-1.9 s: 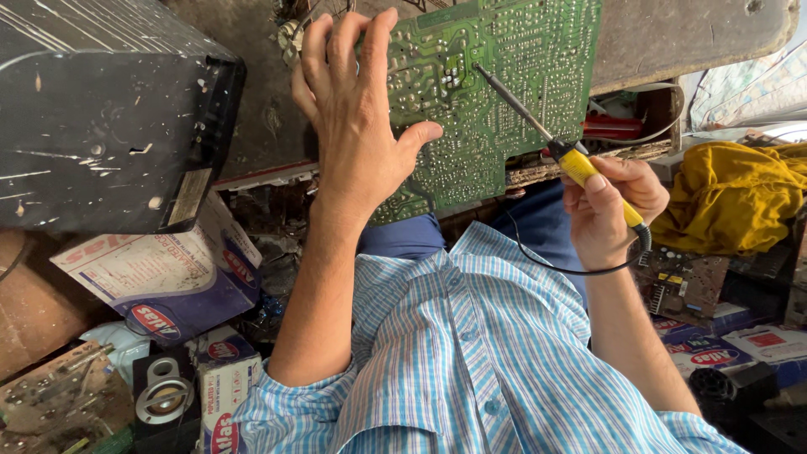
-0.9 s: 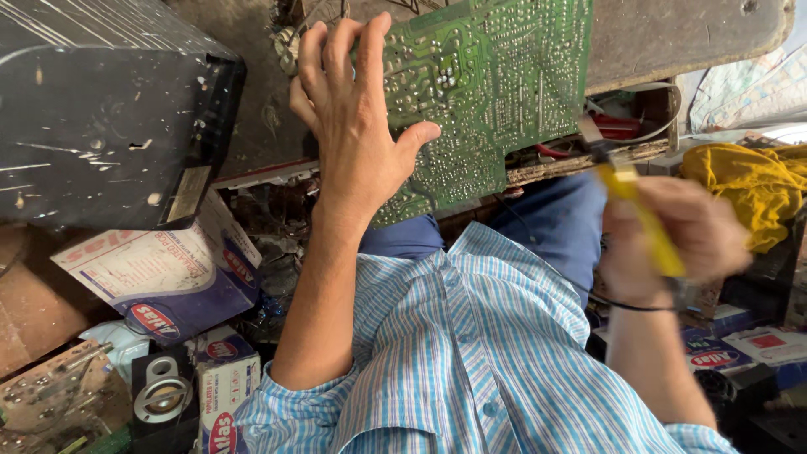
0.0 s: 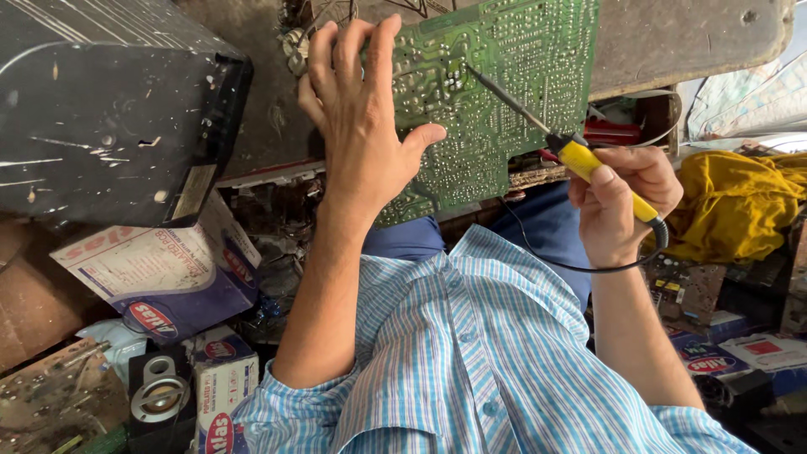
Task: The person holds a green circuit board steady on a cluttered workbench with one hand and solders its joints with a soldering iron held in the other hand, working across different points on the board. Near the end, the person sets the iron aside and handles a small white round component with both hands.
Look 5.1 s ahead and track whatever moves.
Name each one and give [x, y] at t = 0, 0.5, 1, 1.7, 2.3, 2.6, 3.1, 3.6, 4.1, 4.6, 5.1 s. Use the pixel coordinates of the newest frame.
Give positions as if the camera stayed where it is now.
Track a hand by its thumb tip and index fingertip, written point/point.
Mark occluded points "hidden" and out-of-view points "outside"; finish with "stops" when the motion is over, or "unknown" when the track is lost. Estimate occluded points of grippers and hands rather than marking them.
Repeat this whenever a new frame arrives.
yellow soldering iron: [572, 153] [570, 151] [584, 144] [576, 143] [576, 135] [571, 148] [693, 131] [724, 107] [711, 35] [588, 162] [572, 158]
right hand: [608, 171]/[609, 168] [599, 168]/[600, 161] [623, 154]/[616, 155] [609, 157]/[606, 153] [608, 142]/[600, 141] [600, 163]/[597, 169] [729, 140]/[739, 146] [751, 126]/[744, 133] [735, 36]/[728, 46] [624, 178]/[625, 176] [602, 175]/[607, 173]

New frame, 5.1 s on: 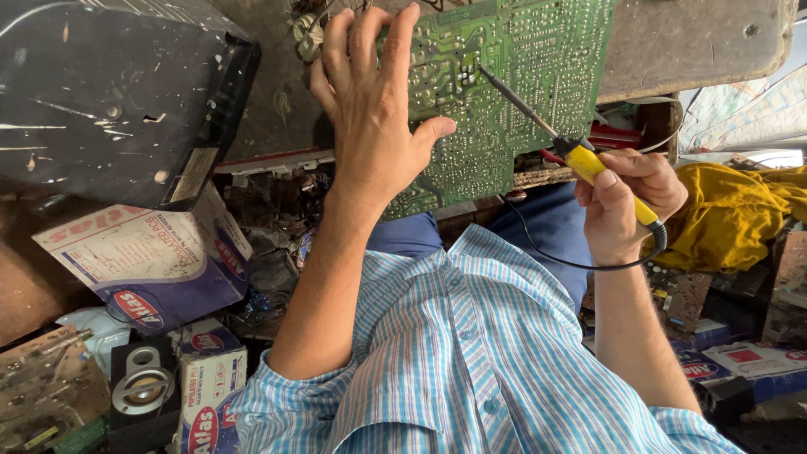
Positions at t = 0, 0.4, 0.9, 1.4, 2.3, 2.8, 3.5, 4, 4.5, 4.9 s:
yellow soldering iron: [579, 158] [568, 161] [703, 137] [596, 156] [581, 142] [611, 168] [622, 162] [583, 150] [584, 141] [581, 147]
right hand: [609, 175]/[612, 174] [593, 171]/[591, 174] [745, 143]/[749, 155] [631, 174]/[629, 172] [614, 150]/[604, 156] [646, 192]/[649, 197] [665, 177]/[656, 176] [619, 161]/[618, 162] [618, 153]/[612, 152] [612, 158]/[606, 165]

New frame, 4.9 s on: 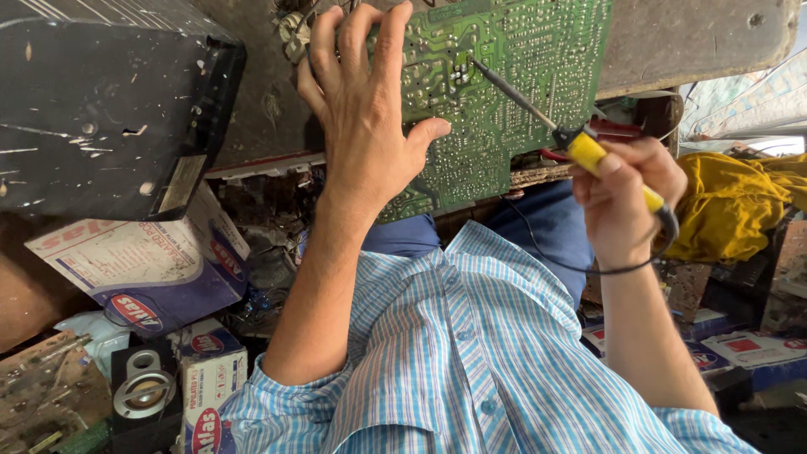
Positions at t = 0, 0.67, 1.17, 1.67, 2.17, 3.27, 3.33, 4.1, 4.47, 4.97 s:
yellow soldering iron: [581, 148] [676, 151] [579, 156] [584, 143] hidden [586, 159] [583, 158] [576, 165] [586, 166] [601, 168]
right hand: [613, 159]/[607, 165] [696, 168]/[697, 178] [615, 171]/[611, 170] [621, 150]/[616, 161] [742, 182]/[750, 196] [623, 177]/[618, 179] [621, 175]/[616, 178] [608, 179]/[607, 183] [742, 194]/[743, 198] [641, 191]/[640, 186]

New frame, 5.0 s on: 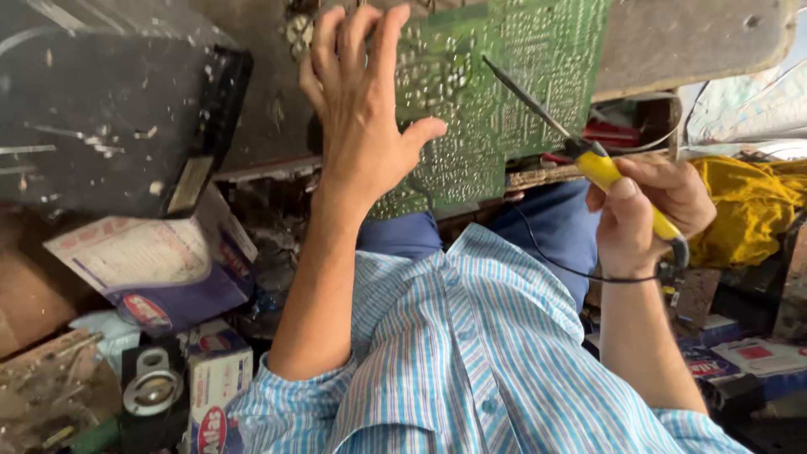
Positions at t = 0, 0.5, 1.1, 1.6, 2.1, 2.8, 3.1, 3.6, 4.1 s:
yellow soldering iron: [593, 163] [577, 157] [572, 157] [708, 140] [585, 150] [588, 133] [566, 166] [729, 145] [732, 218]
left hand: [443, 128]/[402, 16] [447, 124]/[404, 16] [447, 126]/[405, 10] [443, 133]/[404, 20] [447, 128]/[400, 19] [447, 126]/[406, 11] [445, 127]/[407, 13] [454, 126]/[413, 18] [478, 275]/[481, 250]
right hand: [632, 184]/[632, 180] [612, 171]/[611, 175] [600, 168]/[598, 177] [741, 169]/[738, 177] [623, 166]/[619, 164] [625, 134]/[622, 144] [610, 174]/[616, 180] [750, 132]/[750, 137] [746, 250]/[749, 243]

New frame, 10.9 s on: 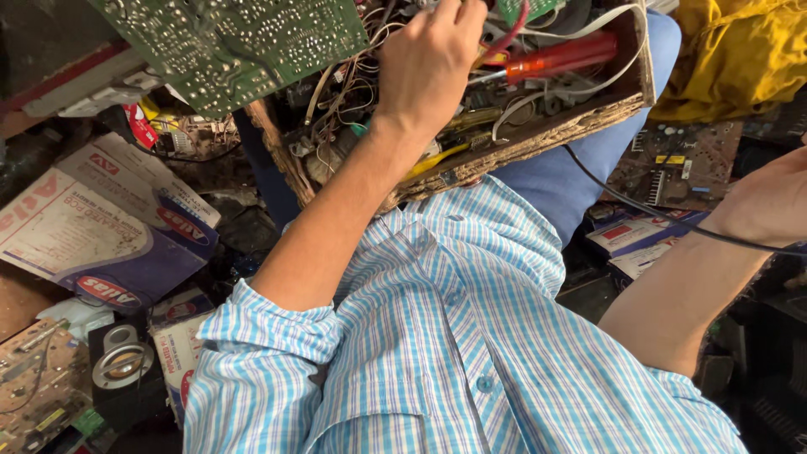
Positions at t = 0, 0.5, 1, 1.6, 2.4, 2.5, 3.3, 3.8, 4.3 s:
yellow soldering iron: hidden hidden hidden hidden [771, 24] [779, 3] hidden hidden hidden
small white round spool: hidden hidden [532, 67] [409, 139] hidden hidden [146, 189] [120, 49] [272, 5]
worn wooden tool drawer: [467, 107] [467, 107] [467, 107] [467, 107] [467, 107] [467, 107] outside outside outside
left hand: [483, 7]/outside outside/[610, 17] [535, 56]/[527, 25] [435, 139]/[431, 127] [361, 125]/[357, 126] [352, 150]/[347, 152] [139, 170]/[151, 151] [138, 72]/[116, 4] outside

